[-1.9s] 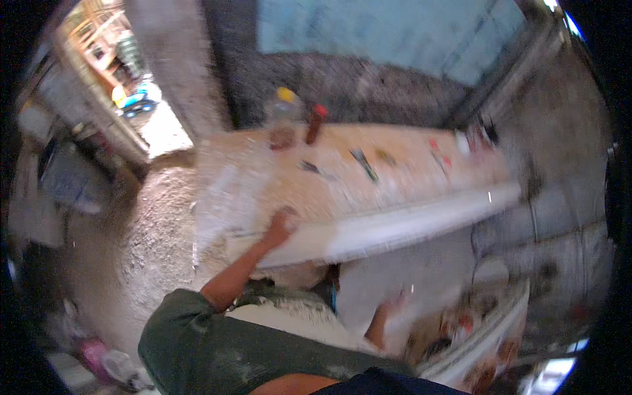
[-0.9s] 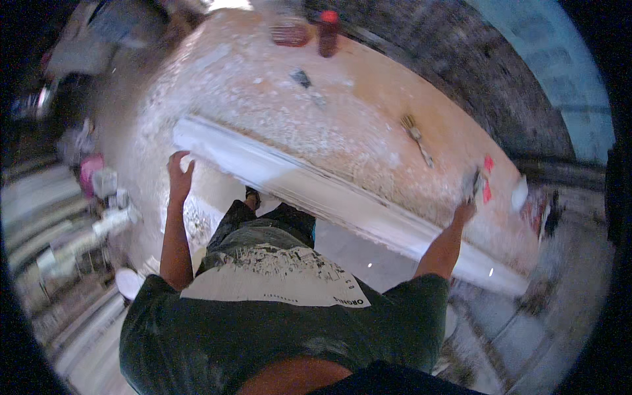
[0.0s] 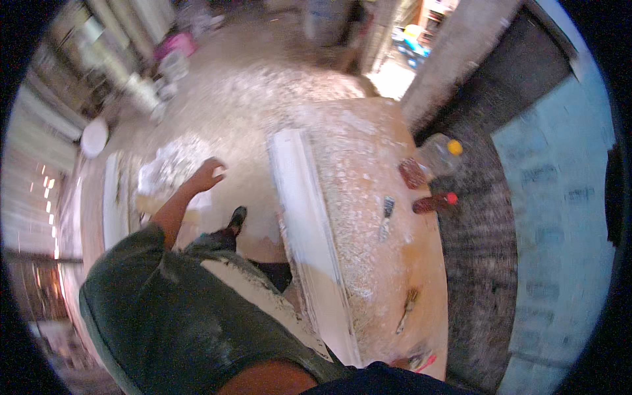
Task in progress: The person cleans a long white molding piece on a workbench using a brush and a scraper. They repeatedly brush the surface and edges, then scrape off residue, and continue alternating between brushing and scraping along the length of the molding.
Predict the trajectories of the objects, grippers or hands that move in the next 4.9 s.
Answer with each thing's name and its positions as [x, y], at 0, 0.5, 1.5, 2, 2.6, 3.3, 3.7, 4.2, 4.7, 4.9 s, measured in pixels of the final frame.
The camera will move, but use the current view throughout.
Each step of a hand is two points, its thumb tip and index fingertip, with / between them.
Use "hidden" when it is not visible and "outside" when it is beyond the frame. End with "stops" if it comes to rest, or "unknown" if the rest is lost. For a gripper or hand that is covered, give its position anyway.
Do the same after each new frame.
black-handled metal scraper: [415, 361] [364, 259] [137, 142] [121, 130] [116, 139] [108, 138] [106, 147] [108, 142] [111, 147] [111, 141]
paintbrush with red-tipped handle: [422, 355] [346, 258] [100, 195] [99, 188] [90, 177] [92, 180] [92, 180] [91, 179] [96, 184] [96, 183]
left hand: [222, 177]/[222, 169] [204, 182]/[205, 178] [111, 198]/[114, 205] [117, 201]/[112, 205] stops
right hand: [412, 335]/[414, 340] [342, 226]/[344, 225] [150, 150]/[154, 146] [133, 144]/[134, 143] [130, 144]/[134, 143] [121, 144]/[126, 143] [118, 151]/[122, 149] [122, 147]/[126, 145] [128, 159]/[131, 156] [127, 151]/[131, 149]

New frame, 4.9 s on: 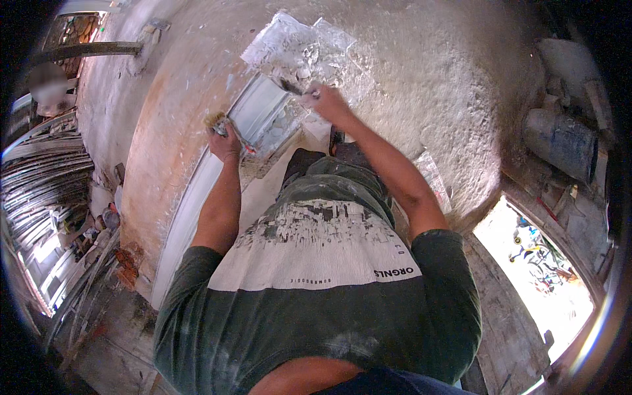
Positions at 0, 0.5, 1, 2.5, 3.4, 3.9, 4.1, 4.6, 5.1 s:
black-handled metal scraper: [297, 90] [308, 95] [300, 93] [300, 68] [293, 62] [295, 69] [299, 86] [325, 118] [240, 143]
paintbrush with red-tipped handle: [222, 128] [221, 131] [220, 130] [224, 131] [225, 127] [216, 126] [199, 135] [202, 150] [188, 172]
left hand: [228, 122]/[216, 122] [227, 126]/[213, 125] [226, 123]/[212, 122] [230, 126]/[220, 125] [232, 124]/[221, 123] [217, 122]/[218, 119] [202, 133]/[206, 129] [202, 165]/[195, 152] [198, 186]/[190, 178]
right hand: [307, 99]/[312, 95] [312, 100]/[318, 95] [310, 98]/[314, 100] [309, 78]/[312, 74] [301, 77]/[304, 74] [300, 68]/[307, 65] [303, 75]/[312, 69] [322, 134]/[328, 125] [255, 147]/[250, 136]

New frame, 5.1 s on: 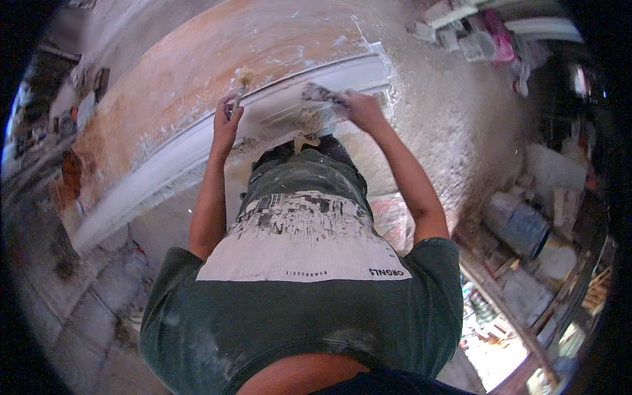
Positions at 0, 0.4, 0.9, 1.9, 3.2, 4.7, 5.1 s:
black-handled metal scraper: [323, 95] [362, 69] [318, 77] [232, 110] [139, 172] [79, 232] [77, 241]
paintbrush with red-tipped handle: [240, 90] [224, 137] [243, 166] [217, 192] [154, 185] [102, 258] [96, 267]
left hand: [242, 110]/[236, 98] [239, 151]/[226, 146] [262, 174]/[249, 174] [232, 198]/[225, 196] [159, 199]/[149, 191] [104, 261]/[106, 262] [97, 265]/[100, 265]
right hand: [338, 106]/[337, 95] [374, 74]/[369, 65] [330, 82]/[323, 74] [245, 109]/[242, 101] [141, 172]/[142, 164] [79, 230]/[79, 224] [78, 239]/[79, 235]

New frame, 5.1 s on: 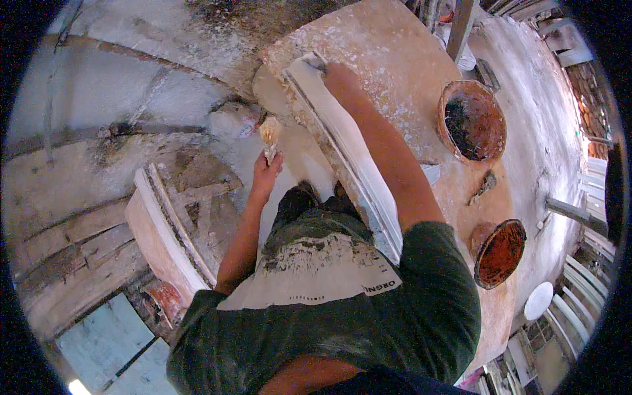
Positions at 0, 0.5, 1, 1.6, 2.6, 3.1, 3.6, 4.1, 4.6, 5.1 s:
black-handled metal scraper: [317, 64] [319, 57] [375, 122] [282, 53] [311, 42] [342, 79] [371, 120] [402, 173] [439, 243] [410, 199]
paintbrush with red-tipped handle: [270, 140] [267, 69] [254, 49] [280, 32] [368, 120] [379, 227] [374, 254] [377, 299] [370, 309] [338, 314]
left hand: [280, 154]/[279, 155] [270, 81]/[270, 83] [260, 57]/[256, 66] [284, 43]/[294, 46] [294, 49]/[304, 39] [326, 75]/[334, 74] [359, 118]/[368, 114] [390, 170]/[399, 163] [428, 238]/[435, 229] [401, 191]/[409, 192]
right hand: [327, 77]/[333, 75] [327, 72]/[335, 71] [372, 130]/[376, 136] [265, 53]/[287, 46] [359, 129]/[365, 133] [373, 241]/[378, 244] [377, 274]/[380, 274] [375, 320]/[377, 317] [370, 327]/[371, 319] [334, 331]/[336, 325]

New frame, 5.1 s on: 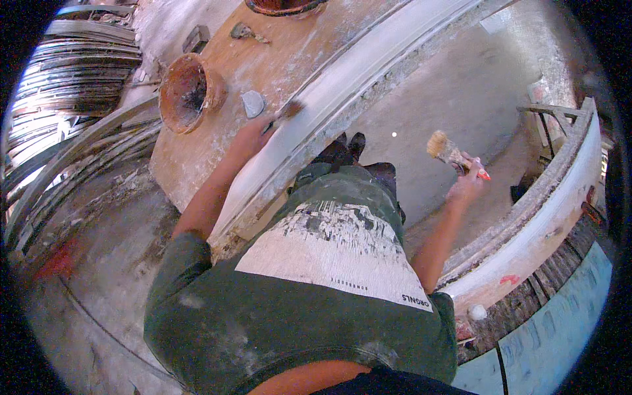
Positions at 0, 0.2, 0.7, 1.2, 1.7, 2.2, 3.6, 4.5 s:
black-handled metal scraper: [284, 114] [362, 41] [306, 80] [367, 21] outside outside outside outside
paintbrush with red-tipped handle: [454, 155] [447, 141] [482, 135] [520, 118] [531, 85] [536, 45] [551, 33] hidden
left hand: [277, 129]/[279, 117] [347, 53]/[347, 49] [305, 94]/[301, 85] [367, 30]/[357, 24] outside outside outside outside
right hand: [477, 160]/[470, 156] [471, 143]/[463, 141] [503, 138]/[496, 135] [537, 122]/[529, 119] [547, 91]/[541, 90] [549, 46]/[544, 46] [559, 33]/[555, 31] unknown

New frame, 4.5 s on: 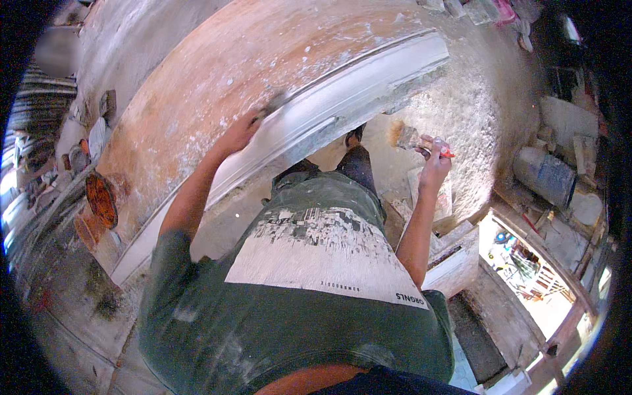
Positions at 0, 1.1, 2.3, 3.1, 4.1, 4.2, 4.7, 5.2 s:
black-handled metal scraper: [271, 107] [373, 55] [318, 80] [259, 223] [203, 306] [198, 302] [163, 299] [139, 297]
paintbrush with red-tipped handle: [416, 140] [454, 97] [426, 45] [319, 61] [140, 253] [136, 257] [125, 270] [116, 265]
left hand: [264, 121]/[265, 108] [358, 62]/[365, 55] [327, 91]/[314, 89] [268, 227]/[260, 224] [207, 303]/[209, 302] [201, 300]/[203, 299] [168, 300]/[169, 299] [143, 300]/[144, 297]
right hand: [437, 141]/[431, 138] [468, 97]/[462, 100] [400, 44]/[396, 43] [314, 67]/[315, 60] [142, 252]/[141, 249] [138, 256]/[137, 252] [127, 268]/[125, 267] [114, 264]/[114, 262]

